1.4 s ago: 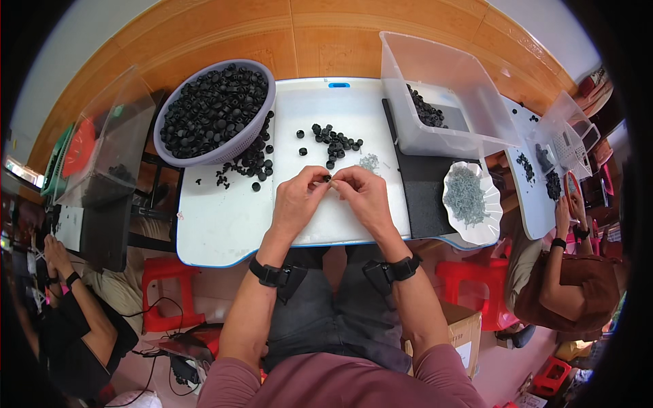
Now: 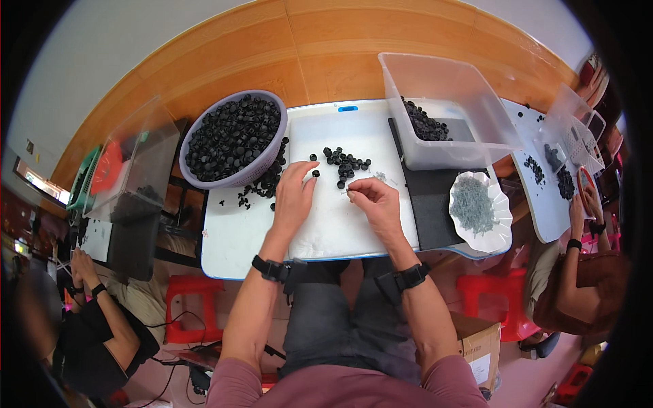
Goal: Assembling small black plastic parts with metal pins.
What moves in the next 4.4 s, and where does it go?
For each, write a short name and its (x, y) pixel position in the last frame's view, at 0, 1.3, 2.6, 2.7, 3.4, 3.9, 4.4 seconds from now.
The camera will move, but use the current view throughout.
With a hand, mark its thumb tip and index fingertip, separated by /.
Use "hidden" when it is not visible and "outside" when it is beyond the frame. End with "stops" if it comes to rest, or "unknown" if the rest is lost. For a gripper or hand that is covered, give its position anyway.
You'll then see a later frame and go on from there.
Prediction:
black plastic cap: (315, 173) (337, 197) (341, 199) (341, 199) (339, 201) (333, 199) (339, 201)
left hand: (313, 180)/(316, 166) (339, 203)/(334, 190) (342, 205)/(338, 193) (341, 205)/(337, 193) (341, 205)/(338, 196) (338, 204)/(337, 194) (342, 208)/(341, 196)
right hand: (349, 194)/(349, 187) (345, 198)/(345, 190) (350, 199)/(346, 194) (350, 199)/(347, 194) (348, 202)/(344, 198) (344, 205)/(340, 198) (347, 201)/(346, 195)

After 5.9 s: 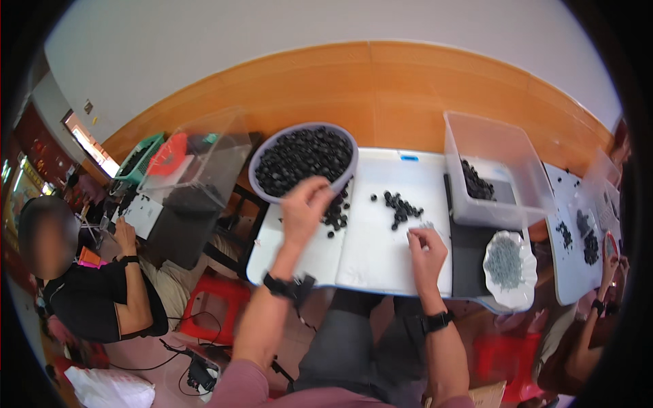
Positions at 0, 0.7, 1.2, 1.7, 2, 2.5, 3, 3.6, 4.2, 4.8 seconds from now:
black plastic cap: hidden hidden hidden (383, 223) (385, 225) (390, 237) stops
left hand: (327, 192)/(324, 184) (371, 201)/(370, 195) (383, 195)/(383, 189) (380, 228)/(379, 221) (381, 231)/(379, 223) (385, 242)/(386, 234) (384, 242)/(387, 234) (383, 242)/(384, 235) (384, 239)/(383, 234) (380, 235)/(379, 226)
right hand: (411, 235)/(412, 232) (419, 230)/(420, 227) (416, 231)/(417, 228) (410, 232)/(411, 230) (410, 234)/(411, 231) (395, 243)/(395, 234) (395, 246)/(395, 236) (393, 247)/(395, 239) (394, 245)/(394, 237) (453, 235)/(454, 234)

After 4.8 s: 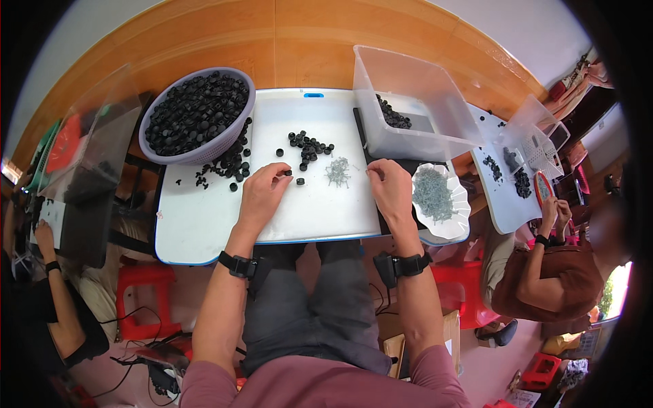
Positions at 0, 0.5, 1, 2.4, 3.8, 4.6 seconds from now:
left hand: (288, 179)/(286, 169) (295, 181)/(291, 172) (294, 185)/(293, 174) (293, 186)/(293, 175) (304, 189)/(303, 172) (300, 194)/(302, 179)
right hand: (372, 170)/(372, 169) (360, 165)/(363, 166) (306, 181)/(307, 175) (302, 184)/(303, 182) (320, 174)/(318, 168) (318, 172)/(319, 166)

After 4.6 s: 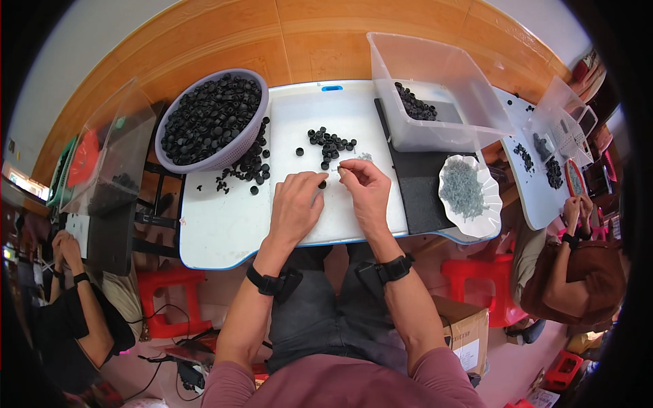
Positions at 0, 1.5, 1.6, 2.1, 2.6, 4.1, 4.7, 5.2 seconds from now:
right hand: (340, 170)/(341, 164) (329, 183)/(327, 177) (329, 183)/(327, 178) (330, 182)/(329, 176) (327, 186)/(325, 179) (327, 186)/(323, 181) (330, 186)/(325, 181) (327, 190)/(322, 187)

